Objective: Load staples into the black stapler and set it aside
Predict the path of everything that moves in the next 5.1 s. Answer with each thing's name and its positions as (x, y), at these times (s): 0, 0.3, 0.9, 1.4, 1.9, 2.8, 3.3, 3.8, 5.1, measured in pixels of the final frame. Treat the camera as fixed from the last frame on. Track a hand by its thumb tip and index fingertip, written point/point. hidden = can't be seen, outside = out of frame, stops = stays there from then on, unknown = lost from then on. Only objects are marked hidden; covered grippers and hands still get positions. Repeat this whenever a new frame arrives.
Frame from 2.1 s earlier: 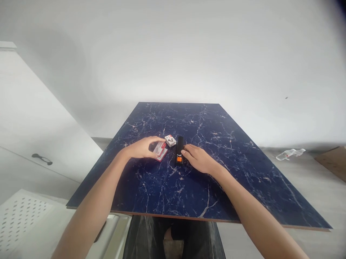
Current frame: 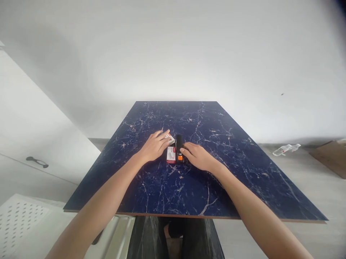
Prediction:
black stapler with orange button: (179, 149) (179, 149) (179, 148) (180, 147) (226, 129) (235, 133) (235, 133) (235, 133) (233, 130)
small white printed box: (170, 139) (168, 139) (171, 141) (173, 141) (217, 128) (222, 129) stops
red and white staple box: (171, 154) (171, 154) (171, 154) (172, 153) (219, 135) (227, 137) (227, 137) (227, 137) (224, 136)
red and white staple box: (171, 162) (171, 162) (171, 162) (171, 162) (171, 162) (171, 162) (171, 162) (171, 162) (224, 142)
left hand: (169, 143)/(174, 137) (162, 143)/(170, 137) (167, 145)/(173, 142) (172, 165)/(173, 137) (222, 147)/(217, 124) (178, 153)/(178, 142) (181, 162)/(181, 143) (181, 160)/(182, 145) (175, 144)/(170, 149)
right hand: (182, 148)/(186, 155) (182, 148)/(185, 155) (182, 148)/(186, 155) (177, 151)/(180, 151) (224, 134)/(226, 134) (177, 162)/(179, 143) (180, 165)/(179, 143) (180, 163)/(179, 143) (231, 136)/(237, 129)

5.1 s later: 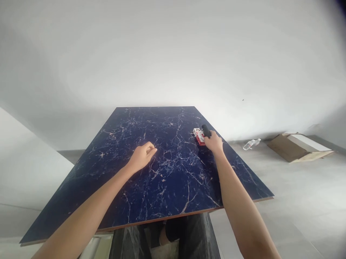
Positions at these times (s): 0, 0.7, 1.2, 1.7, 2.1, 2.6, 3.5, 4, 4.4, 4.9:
black stapler with orange button: (207, 132) (140, 137) (132, 135) (140, 134) (136, 136) (129, 130) (130, 140) (130, 141) (131, 142) (131, 135)
small white printed box: (197, 132) (132, 135) (125, 136) (117, 138) stops
red and white staple box: (201, 137) (132, 144) (124, 146) (115, 147) hidden hidden (116, 145) (103, 138) (104, 142) (107, 149)
red and white staple box: (201, 143) (128, 151) (121, 151) (112, 151) stops
left hand: (156, 149)/(152, 155) (125, 139)/(122, 143) (132, 136)/(128, 131) (133, 145)/(140, 134) (131, 139)/(139, 136) (125, 139)/(131, 127) (120, 150)/(122, 142) (110, 141)/(108, 135) (126, 155)/(122, 148) (147, 148)/(149, 144)
right hand: (206, 137)/(211, 131) (137, 143)/(143, 135) (137, 127)/(135, 130) (138, 124)/(136, 127) (137, 131)/(137, 132) (136, 137)/(131, 132) (134, 144)/(136, 138) (138, 145)/(136, 139) (153, 156)/(149, 148) (162, 165)/(161, 148)

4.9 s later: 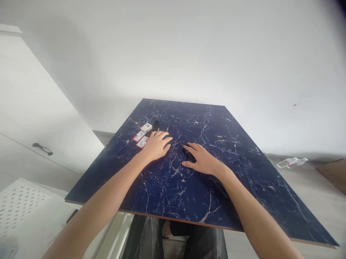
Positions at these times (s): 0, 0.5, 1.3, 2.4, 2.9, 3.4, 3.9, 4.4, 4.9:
black stapler with orange button: (156, 127) (161, 129) (170, 133) (151, 129) (151, 129) (151, 129) (151, 129) (177, 147) (176, 140)
small white printed box: (146, 127) (146, 127) (146, 127) (146, 127) (146, 127) (146, 127) (145, 127) (173, 140) hidden
red and white staple box: (143, 142) (143, 142) (143, 142) (143, 142) (143, 142) (143, 142) (149, 147) (155, 152) (161, 157)
left hand: (170, 143)/(172, 139) (160, 133)/(160, 128) (168, 138)/(169, 126) (188, 160)/(189, 151) (186, 161)/(187, 148) (181, 148)/(182, 138) (152, 138)/(148, 128) (172, 157)/(175, 147) (174, 144)/(173, 141)
right hand: (184, 163)/(183, 145) (183, 162)/(183, 147) (183, 160)/(183, 147) (184, 166)/(185, 143) (183, 166)/(186, 142) (183, 164)/(185, 144) (183, 163)/(184, 146) (189, 157)/(187, 147) (195, 147)/(190, 144)

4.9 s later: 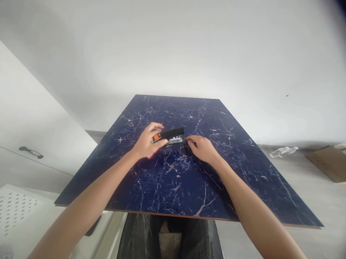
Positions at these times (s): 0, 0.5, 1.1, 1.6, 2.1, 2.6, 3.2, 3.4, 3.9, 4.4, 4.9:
black stapler with orange button: (169, 136) (166, 132) (175, 146) (177, 144) (174, 143) stops
small white printed box: hidden hidden (165, 137) (161, 131) stops
silver strip of staples: hidden hidden hidden hidden (191, 145) (200, 136) (196, 137) (196, 136) (196, 137) (196, 137) (191, 144)
left hand: (167, 140)/(166, 138) (165, 137)/(162, 135) (174, 152)/(172, 146) (172, 150)/(170, 133) (169, 149)/(167, 144) stops
right hand: (189, 142)/(185, 139) (177, 146)/(175, 147) (195, 133)/(195, 136) (184, 150)/(185, 149) (200, 147)/(197, 145) (199, 138)/(196, 136) (195, 138)/(193, 134) (195, 138)/(193, 134) (191, 138)/(193, 137) (193, 140)/(192, 136) (191, 147)/(188, 144)

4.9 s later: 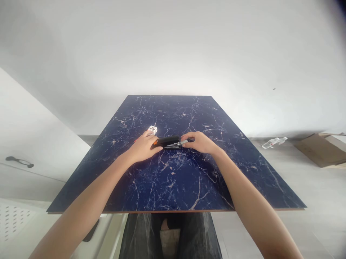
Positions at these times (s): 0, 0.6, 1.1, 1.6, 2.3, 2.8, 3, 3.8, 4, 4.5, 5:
left hand: (163, 148)/(160, 144) (163, 148)/(159, 145) (163, 148)/(159, 145) (163, 148)/(159, 145) (162, 148)/(159, 144) (162, 148)/(158, 144) (162, 148)/(159, 144) (158, 150)/(158, 136) (158, 150)/(159, 136) (158, 151)/(159, 136) (156, 149)/(157, 134)
right hand: (184, 144)/(181, 141) (182, 144)/(180, 141) (181, 144)/(179, 142) (181, 144)/(179, 142) (181, 145)/(179, 142) (181, 145)/(178, 142) (181, 145)/(178, 142) (192, 147)/(186, 141) (189, 147)/(184, 144) (179, 149)/(179, 125) (176, 137)/(177, 128)

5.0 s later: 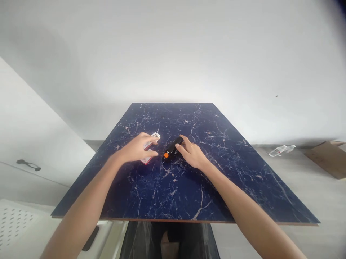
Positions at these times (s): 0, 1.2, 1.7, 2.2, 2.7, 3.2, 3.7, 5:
black stapler with orange button: (172, 149) (169, 149) (169, 150) (169, 152) (172, 151) (172, 152) (172, 151) (241, 131)
small white printed box: (156, 137) (156, 137) (156, 137) (156, 137) (156, 137) (163, 144) (163, 144) (232, 129)
red and white staple box: (147, 147) (153, 163) (146, 152) (160, 153) (164, 154) (164, 156) (164, 156) (234, 137)
red and white staple box: (146, 159) hidden (150, 155) (154, 158) (159, 161) (164, 165) (165, 165) (236, 143)
left hand: (158, 155)/(160, 141) (151, 177)/(160, 155) (143, 159)/(158, 144) (161, 165)/(165, 143) (167, 165)/(170, 145) (158, 141)/(163, 142) (163, 169)/(167, 143) (238, 149)/(228, 124)
right hand: (178, 144)/(180, 134) (169, 161)/(172, 135) (169, 161)/(173, 135) (169, 168)/(172, 136) (174, 166)/(171, 137) (173, 166)/(171, 137) (173, 166)/(171, 137) (241, 138)/(242, 126)

